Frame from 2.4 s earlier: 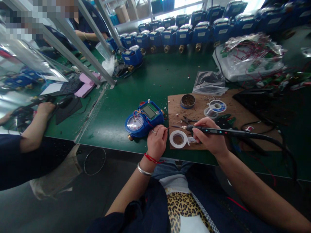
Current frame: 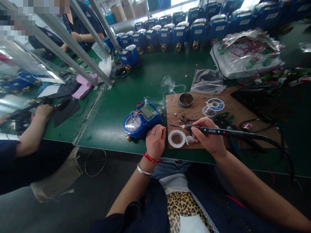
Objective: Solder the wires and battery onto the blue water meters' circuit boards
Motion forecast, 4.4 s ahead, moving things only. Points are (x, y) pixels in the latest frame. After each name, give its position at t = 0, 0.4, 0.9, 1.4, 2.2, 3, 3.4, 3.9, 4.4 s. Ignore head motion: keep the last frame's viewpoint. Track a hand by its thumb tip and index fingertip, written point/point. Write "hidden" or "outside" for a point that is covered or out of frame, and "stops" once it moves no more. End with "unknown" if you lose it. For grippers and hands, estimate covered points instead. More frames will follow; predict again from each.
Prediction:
black soldering iron: (212, 131) (211, 131) (211, 130) (217, 129) (216, 128) (212, 130) (212, 130) (212, 130) (221, 129)
right hand: (191, 128)/(195, 127) (191, 129)/(194, 127) (190, 129)/(193, 128) (197, 126)/(200, 124) (196, 125)/(199, 124) (191, 128)/(194, 127) (191, 128)/(194, 127) (191, 128)/(194, 127) (201, 125)/(204, 123)

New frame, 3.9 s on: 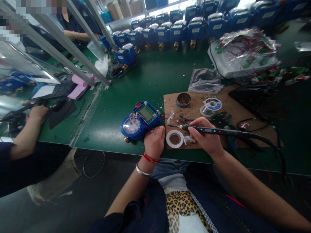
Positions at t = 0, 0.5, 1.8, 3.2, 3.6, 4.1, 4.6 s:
black soldering iron: (209, 130) (218, 129) (300, 90) hidden hidden hidden hidden
small green-handled cutting pliers: (185, 120) (185, 120) (185, 120) (186, 139) (167, 141) (166, 140) (175, 136)
thin red and black wires: hidden (149, 129) (158, 133) (151, 133) (148, 131) stops
left hand: (164, 130)/(164, 130) (162, 130)/(162, 128) (159, 135)/(160, 134) (150, 133)/(152, 134) (147, 132)/(149, 134) (146, 133)/(149, 134) (144, 134)/(150, 131)
right hand: (189, 128)/(192, 127) (199, 125)/(202, 123) (277, 95)/(277, 96) (189, 159)/(175, 138) (172, 148)/(161, 136) (170, 149)/(160, 137) (174, 146)/(167, 137)

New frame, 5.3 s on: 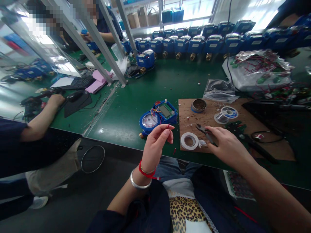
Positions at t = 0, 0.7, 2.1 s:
thin red and black wires: (169, 127) (173, 127) (163, 114)
left hand: (169, 130)/(173, 129) (172, 130)/(172, 130) (164, 119)/(166, 119)
right hand: (207, 142)/(205, 128) (179, 129)/(176, 127) (178, 119)/(172, 109)

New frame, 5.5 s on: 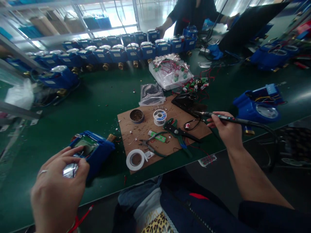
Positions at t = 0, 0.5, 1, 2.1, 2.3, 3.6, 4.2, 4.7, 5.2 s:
black soldering iron: (227, 118) (192, 117) (129, 114) (118, 133) (119, 134) (119, 134) (120, 141) (119, 133) (122, 128)
open blue water meter: hidden (83, 155) (83, 153) (83, 150) stops

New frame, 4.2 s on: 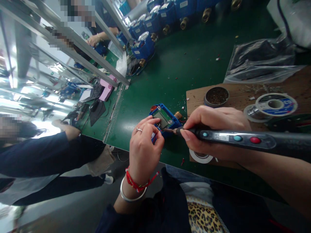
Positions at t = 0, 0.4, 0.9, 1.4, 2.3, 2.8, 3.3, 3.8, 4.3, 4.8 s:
black soldering iron: (224, 137) (239, 126) (251, 120) (254, 116) (197, 135) (186, 145) (185, 148) (196, 130) (233, 98) (225, 102)
open blue water meter: (163, 122) (162, 122) (163, 122) (163, 123) (159, 126) (156, 128) (155, 128) (158, 128) (159, 125) (160, 122)
thin red and black wires: hidden hidden hidden hidden (164, 137) (163, 142) (165, 144) (147, 134) (152, 125) hidden
left hand: (159, 133)/(160, 136) (158, 133)/(160, 136) (158, 133)/(160, 136) (158, 133)/(160, 136) (162, 142)/(166, 137) (162, 145)/(168, 140) (163, 147)/(167, 145) (155, 137)/(156, 140) (157, 134)/(158, 137) (158, 133)/(160, 136)
right hand: (182, 132)/(188, 133) (191, 122)/(200, 126) (197, 115)/(206, 121) (201, 109)/(212, 116) (175, 138)/(164, 120) (171, 144)/(155, 130) (169, 147)/(155, 133) (176, 131)/(167, 112) (204, 97)/(210, 83) (213, 94)/(217, 107)

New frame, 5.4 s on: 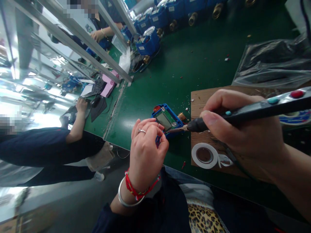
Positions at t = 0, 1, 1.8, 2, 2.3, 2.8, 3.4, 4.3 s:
black soldering iron: (238, 116) (230, 117) (231, 115) (229, 116) (229, 116) (230, 116) (232, 116) (234, 115)
right hand: (201, 113)/(211, 124) (196, 115)/(204, 126) (196, 115)/(206, 125) (195, 115)/(204, 125) (194, 116)/(205, 126) (196, 115)/(206, 125) (194, 115)/(206, 125) (198, 114)/(208, 125)

